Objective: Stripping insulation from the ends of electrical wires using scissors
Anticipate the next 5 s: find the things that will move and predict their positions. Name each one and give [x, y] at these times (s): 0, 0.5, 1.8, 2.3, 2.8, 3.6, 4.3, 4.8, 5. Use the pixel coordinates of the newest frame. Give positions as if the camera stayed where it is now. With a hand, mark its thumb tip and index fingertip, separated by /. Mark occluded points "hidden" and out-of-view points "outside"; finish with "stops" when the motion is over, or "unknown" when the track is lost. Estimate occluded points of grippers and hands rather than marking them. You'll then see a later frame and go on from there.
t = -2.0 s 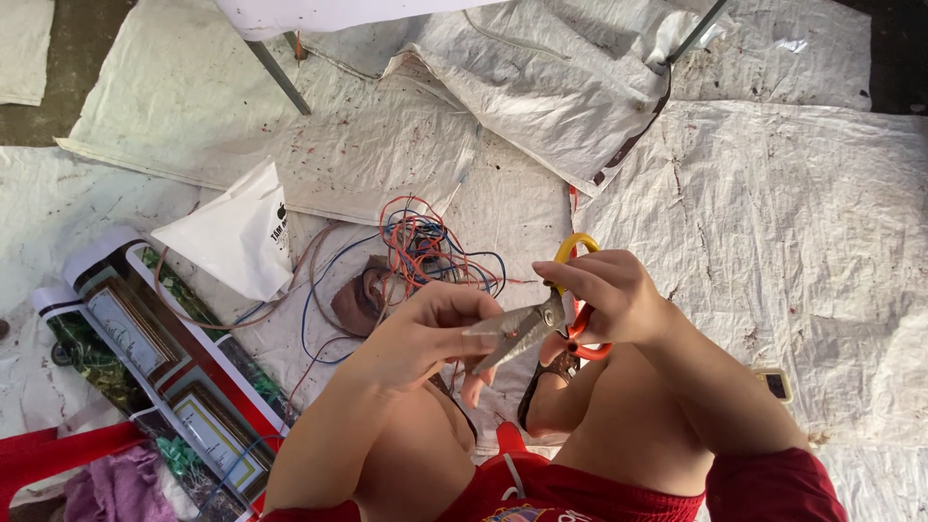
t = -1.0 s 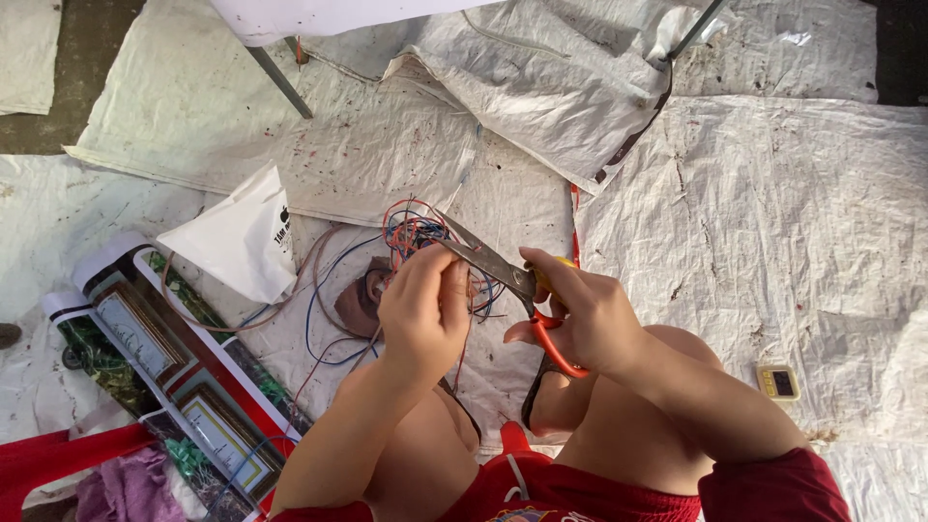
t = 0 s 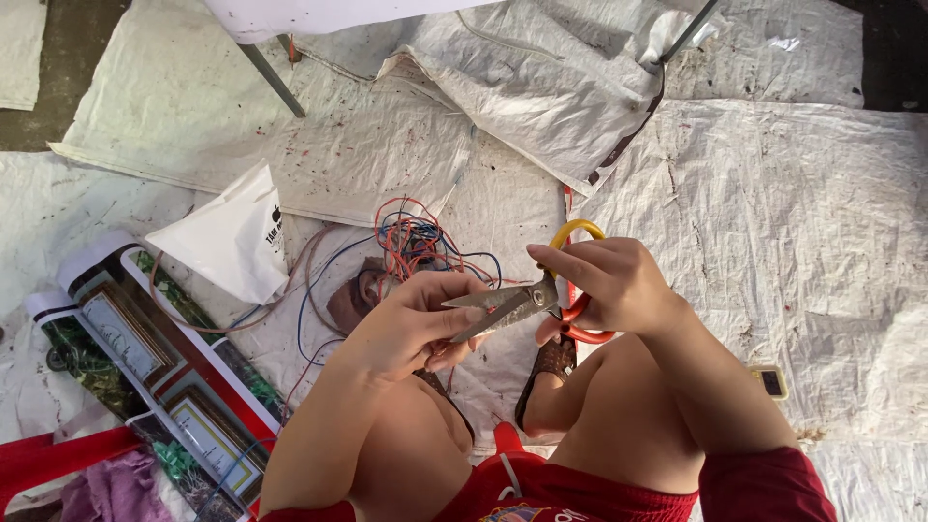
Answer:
scissors with orange and yellow handles: [544, 296] [531, 275] [538, 296] [531, 291] [528, 285] [531, 291] [531, 293] [546, 272] [545, 263]
red electrical wire: [467, 316] [461, 261] [468, 319] [467, 294] [468, 280] [466, 270] [467, 278] [441, 269] [449, 267]
left hand: [477, 313]/[486, 320] [466, 261]/[466, 255] [473, 311]/[487, 313] [471, 283]/[473, 278] [473, 272]/[470, 275] [514, 284]/[469, 264] [523, 286]/[464, 304] [505, 266]/[439, 283] [501, 265]/[441, 288]
right hand: [529, 323]/[534, 247] [523, 335]/[524, 245] [531, 348]/[521, 248] [561, 347]/[504, 259] [548, 347]/[504, 250] [549, 336]/[505, 264] [554, 337]/[505, 269] [570, 315]/[525, 258] [561, 306]/[527, 248]

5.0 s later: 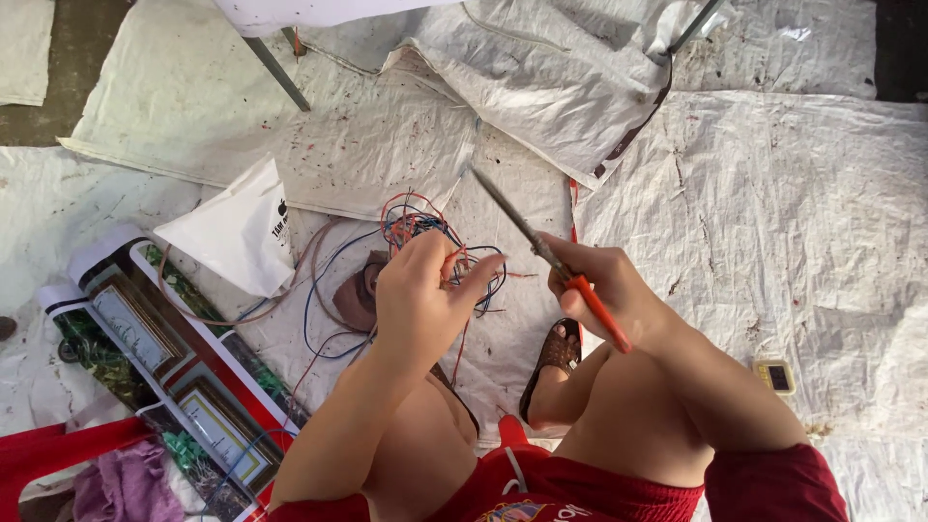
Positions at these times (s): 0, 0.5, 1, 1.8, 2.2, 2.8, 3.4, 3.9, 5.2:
scissors with orange and yellow handles: [550, 258] [534, 280] [531, 283] [537, 291] [553, 266] [559, 220] [557, 206] [586, 178] [552, 169]
red electrical wire: [452, 261] [464, 271] [462, 264] [454, 270] [431, 262] [414, 224] [461, 216] [488, 227] [434, 210]
left hand: [505, 260]/[444, 282] [480, 274]/[461, 286] [503, 291]/[459, 286] [518, 275]/[440, 297] [506, 273]/[424, 283] [436, 215]/[426, 236] [468, 201]/[479, 179] [501, 217]/[508, 195] [434, 195]/[433, 205]
right hand: [565, 302]/[531, 243] [532, 350]/[522, 236] [549, 343]/[516, 258] [561, 341]/[517, 267] [570, 308]/[531, 269] [569, 236]/[550, 258] [575, 229]/[533, 205] [533, 224]/[554, 172] [532, 208]/[539, 166]

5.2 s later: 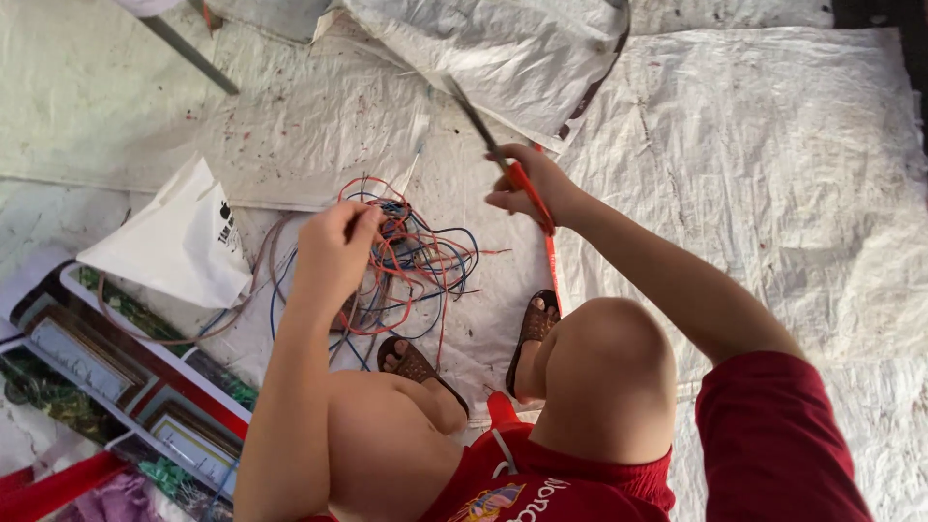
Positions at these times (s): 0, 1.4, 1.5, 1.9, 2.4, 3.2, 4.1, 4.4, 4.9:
scissors with orange and yellow handles: [502, 160] [465, 204] [462, 213] [482, 237] [501, 153] [468, 74] [461, 61] [450, 68] [446, 131]
red electrical wire: [380, 229] [343, 210] [354, 205] [364, 196] [394, 189] [393, 155] [385, 145] [397, 154] [350, 166]
left hand: [376, 214]/[378, 223] [334, 192]/[349, 192] [343, 196]/[356, 184] [357, 193]/[367, 175] [391, 188]/[394, 174] [345, 158]/[358, 152] [378, 132]/[352, 125] [395, 124]/[407, 109] [326, 134]/[335, 120]
right hand: [487, 204]/[488, 157] [459, 244]/[448, 179] [458, 257]/[447, 192] [482, 286]/[469, 213] [458, 216]/[459, 149] [401, 134]/[436, 54] [395, 119]/[418, 40] [396, 132]/[414, 51] [444, 177]/[442, 122]

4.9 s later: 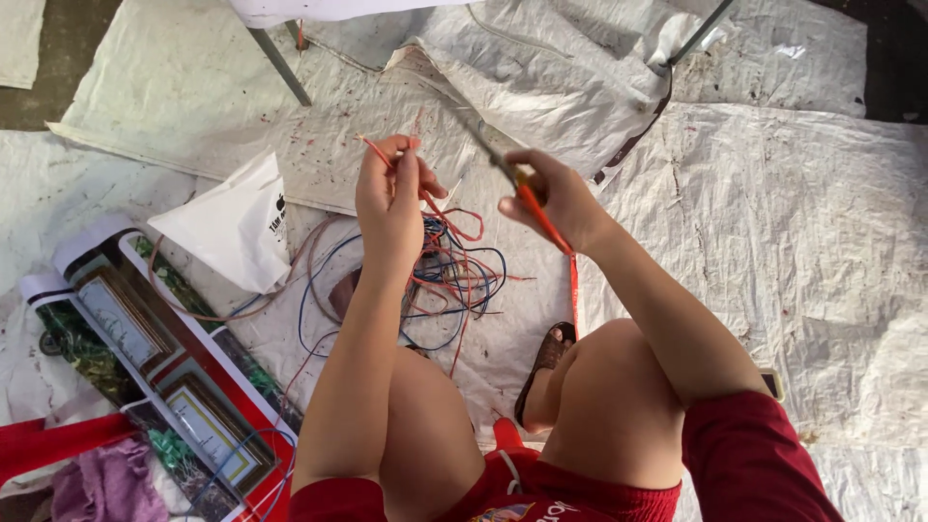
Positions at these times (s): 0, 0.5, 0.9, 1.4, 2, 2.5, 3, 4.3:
scissors with orange and yellow handles: [508, 171] [502, 197] [508, 191] stops
red electrical wire: [420, 186] [428, 191] [439, 190] [427, 181] [429, 178] [426, 175] [424, 178] [413, 178]
left hand: [407, 155]/[418, 144] [418, 162]/[431, 144] [432, 166]/[444, 144] [434, 168]/[448, 145] [435, 168]/[448, 145] [433, 166]/[448, 143] [430, 164]/[443, 144] [424, 160]/[434, 152]
right hand: [498, 211]/[504, 163] [506, 208]/[488, 189] [517, 196]/[491, 196] [523, 191]/[495, 194] [518, 201]/[503, 197] [513, 207]/[502, 202] stops

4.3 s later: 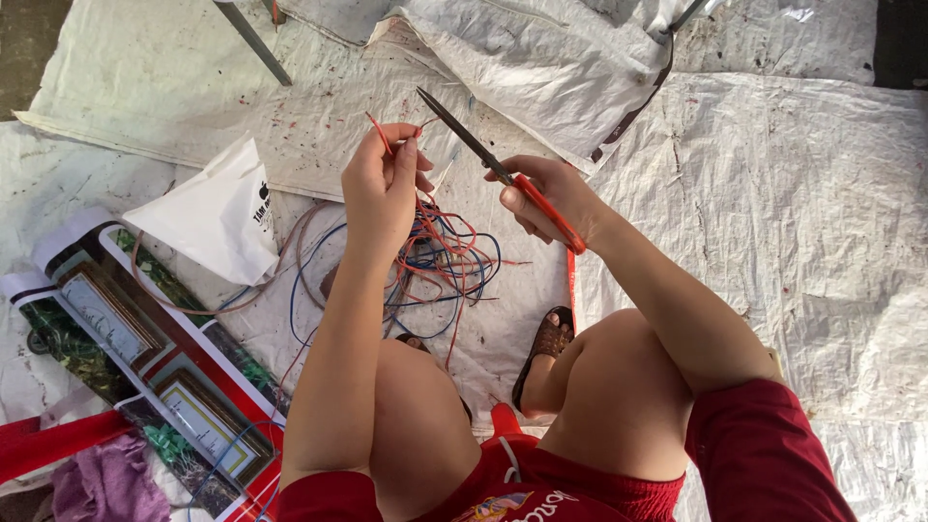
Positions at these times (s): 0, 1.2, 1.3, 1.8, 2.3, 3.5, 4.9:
scissors with orange and yellow handles: [502, 173] [501, 177] [497, 182] [493, 181] [492, 179] [494, 184] [509, 212]
red electrical wire: [397, 162] [396, 161] [398, 162] [405, 164] [410, 165] [417, 169] [416, 178]
left hand: [408, 142]/[419, 134] [406, 143]/[417, 133] [411, 145]/[419, 134] [421, 150]/[431, 138] [424, 150]/[434, 140] [437, 156]/[444, 155] [442, 183]/[447, 187]
right hand: [501, 189]/[490, 179] [507, 190]/[489, 177] [504, 191]/[483, 181] [505, 191]/[480, 187] [505, 188]/[480, 188] [479, 239]/[490, 153] [511, 244]/[483, 191]

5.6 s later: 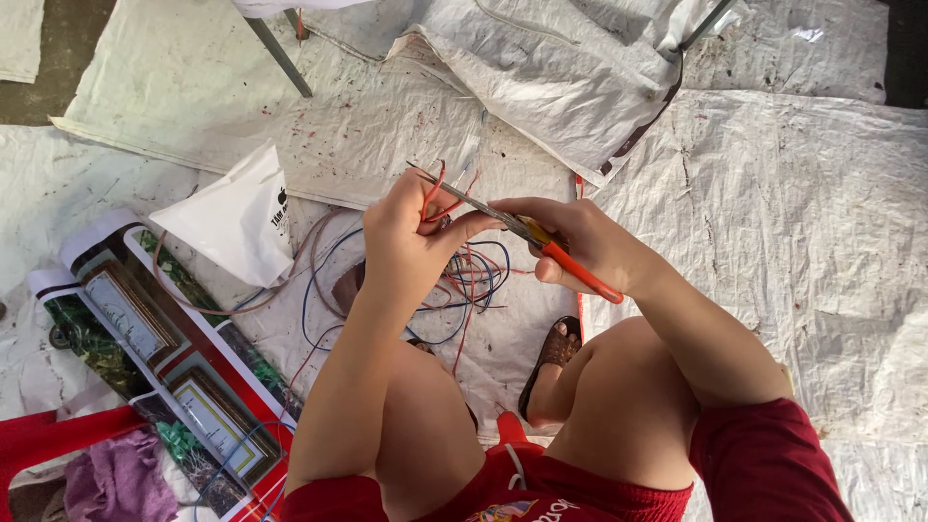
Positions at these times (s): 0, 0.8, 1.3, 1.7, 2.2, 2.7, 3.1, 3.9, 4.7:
scissors with orange and yellow handles: [521, 229] [537, 208] [518, 212] [516, 222] [528, 231] [535, 232] [526, 238] stops
red electrical wire: [431, 207] [407, 173] [438, 200] [428, 193] [439, 212] [413, 202] [417, 202] [424, 192] [434, 202]
left hand: [491, 213]/[447, 209] [407, 177]/[425, 160] [451, 184]/[451, 200] [443, 197]/[445, 192] [473, 200]/[426, 242] [488, 235]/[420, 227] [479, 232]/[443, 216] [429, 189]/[428, 202] [484, 219]/[419, 224]
right hand: [537, 271]/[496, 205] [538, 251]/[515, 182] [506, 272]/[516, 180] [500, 280]/[513, 188] [544, 266]/[507, 222] [556, 270]/[509, 201] [540, 271]/[505, 208] [536, 261]/[505, 222] [521, 271]/[500, 219]

